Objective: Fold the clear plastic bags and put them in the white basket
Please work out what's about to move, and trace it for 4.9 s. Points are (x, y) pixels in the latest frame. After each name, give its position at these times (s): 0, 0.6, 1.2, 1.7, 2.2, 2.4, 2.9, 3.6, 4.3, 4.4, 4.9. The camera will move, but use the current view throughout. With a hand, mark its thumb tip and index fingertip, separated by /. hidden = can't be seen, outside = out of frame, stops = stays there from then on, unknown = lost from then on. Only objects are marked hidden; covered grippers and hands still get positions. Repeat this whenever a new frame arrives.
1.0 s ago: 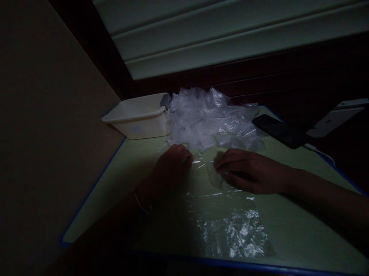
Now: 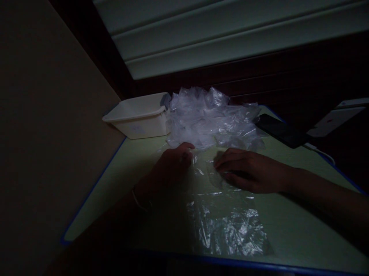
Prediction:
left hand: (191, 154)/(194, 150) (200, 156)/(203, 155) (202, 168)/(209, 158) (204, 171)/(217, 163) (203, 180)/(219, 172) (202, 180)/(219, 172) (203, 178)/(218, 163) (180, 176)/(173, 174) (197, 172)/(191, 169) (198, 174)/(192, 166) (197, 161)/(203, 164)
right hand: (228, 178)/(218, 178) (229, 178)/(219, 178) (229, 177)/(214, 170) (232, 177)/(215, 170) (235, 183)/(216, 179) (236, 186)/(220, 185) (235, 187)/(220, 188) (233, 189)/(222, 191) stops

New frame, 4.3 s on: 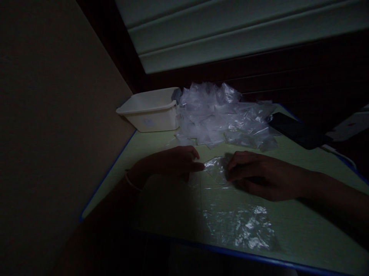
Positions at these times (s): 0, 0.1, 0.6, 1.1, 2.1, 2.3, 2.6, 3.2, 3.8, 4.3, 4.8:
left hand: (206, 166)/(199, 163) (207, 168)/(200, 161) (207, 155)/(211, 160) (209, 158)/(216, 162) (212, 180)/(215, 194) (210, 166)/(211, 172) (206, 167)/(213, 169) (212, 173)/(216, 174) (213, 174)/(218, 174) stops
right hand: (241, 185)/(229, 186) (241, 185)/(230, 186) (241, 186)/(230, 187) (241, 185)/(229, 186) (240, 184)/(226, 182) (244, 171)/(229, 164) (250, 154)/(250, 156) (259, 177)/(274, 188) (258, 187)/(268, 194) (257, 183)/(274, 192) (256, 182)/(267, 191)

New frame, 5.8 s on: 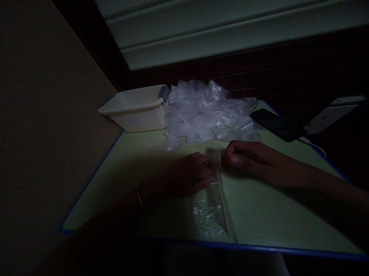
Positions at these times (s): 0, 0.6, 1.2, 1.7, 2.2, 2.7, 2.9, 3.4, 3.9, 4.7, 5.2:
clear plastic bag: (211, 195) (207, 195) (207, 195) (208, 194) (208, 191) (212, 187) (212, 187) (212, 188) (212, 187) (214, 188) (211, 181)
left hand: (210, 182)/(212, 180) (190, 151)/(189, 159) (199, 162)/(195, 161) (202, 165)/(198, 158) (199, 154)/(199, 153) (205, 163)/(202, 165) (204, 163)/(204, 163) (205, 164)/(204, 167) (208, 156)/(206, 162) (211, 156)/(209, 164) (206, 150)/(204, 160)
right hand: (227, 162)/(232, 168) (221, 181)/(219, 179) (220, 183)/(215, 177) (208, 162)/(211, 159) (210, 158)/(216, 159) (211, 156)/(213, 149) (211, 155)/(216, 156) (218, 156)/(211, 143) (215, 157)/(218, 152) (216, 152)/(221, 155) (214, 152)/(220, 160)

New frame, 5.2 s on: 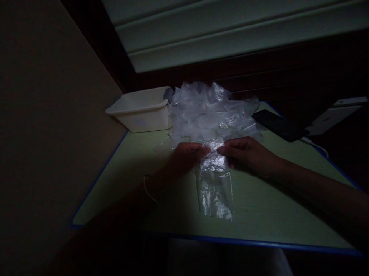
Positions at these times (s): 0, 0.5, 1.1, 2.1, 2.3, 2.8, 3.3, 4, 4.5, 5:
clear plastic bag: (214, 179) (213, 167) (205, 154) (203, 153) (204, 154) (204, 154) (215, 165) (220, 161) (219, 158) (218, 157)
left hand: (210, 149)/(207, 159) (205, 140)/(202, 150) (193, 130)/(193, 137) (190, 130)/(190, 137) (193, 131)/(191, 139) (192, 130)/(190, 138) (205, 139)/(202, 152) (215, 152)/(208, 161) (210, 152)/(206, 158) (213, 153)/(208, 162)
right hand: (218, 150)/(224, 159) (215, 160)/(218, 170) (217, 168)/(221, 177) (223, 175)/(227, 183) (219, 172)/(224, 179) (221, 169)/(226, 180) (219, 158)/(214, 170) (220, 152)/(217, 160) (222, 151)/(223, 160) (224, 151)/(225, 159)

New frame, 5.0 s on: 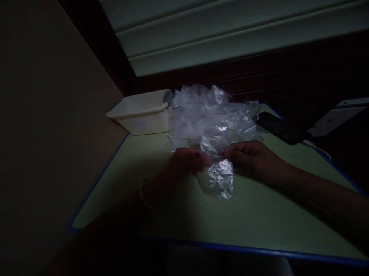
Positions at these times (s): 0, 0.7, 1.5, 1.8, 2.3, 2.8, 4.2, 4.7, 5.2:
clear plastic bag: (217, 161) (219, 160) (218, 162) (213, 154) (209, 151) (209, 149) (215, 158) (221, 163) (223, 177)
left hand: (212, 157)/(208, 166) (209, 155)/(210, 159) (216, 160)/(211, 167) (210, 154)/(206, 163) (207, 150)/(202, 160) (207, 150)/(203, 159) (216, 161)/(206, 171) (222, 168)/(212, 176) (220, 160)/(220, 162)
right hand: (223, 155)/(224, 163) (228, 154)/(226, 157) (235, 153)/(225, 154) (226, 151)/(222, 152) (218, 160)/(218, 169) (218, 162)/(218, 169) (225, 152)/(226, 162) (229, 145)/(229, 155) (223, 157)/(220, 167)

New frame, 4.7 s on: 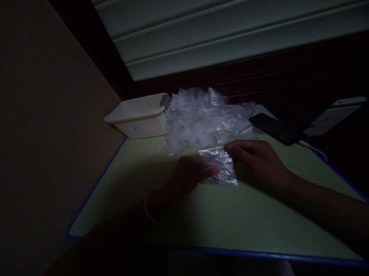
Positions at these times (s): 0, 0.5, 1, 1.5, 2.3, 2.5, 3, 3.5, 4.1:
clear plastic bag: (218, 166) (221, 180) (222, 168) (222, 164) (213, 156) (216, 160) (216, 158) (215, 158) (218, 162)
left hand: (219, 170)/(210, 179) (217, 163)/(217, 165) (204, 153)/(203, 161) (216, 166)/(214, 173) (209, 157)/(209, 162) (213, 160)/(211, 164) (211, 160)/(211, 165) (209, 157)/(210, 164) (206, 156)/(209, 153)
right hand: (225, 147)/(226, 158) (220, 159)/(218, 170) (225, 149)/(225, 157) (228, 146)/(225, 151) (220, 158)/(223, 169) (221, 159)/(224, 170) (222, 157)/(225, 168) (224, 157)/(228, 167) (226, 155)/(221, 154)

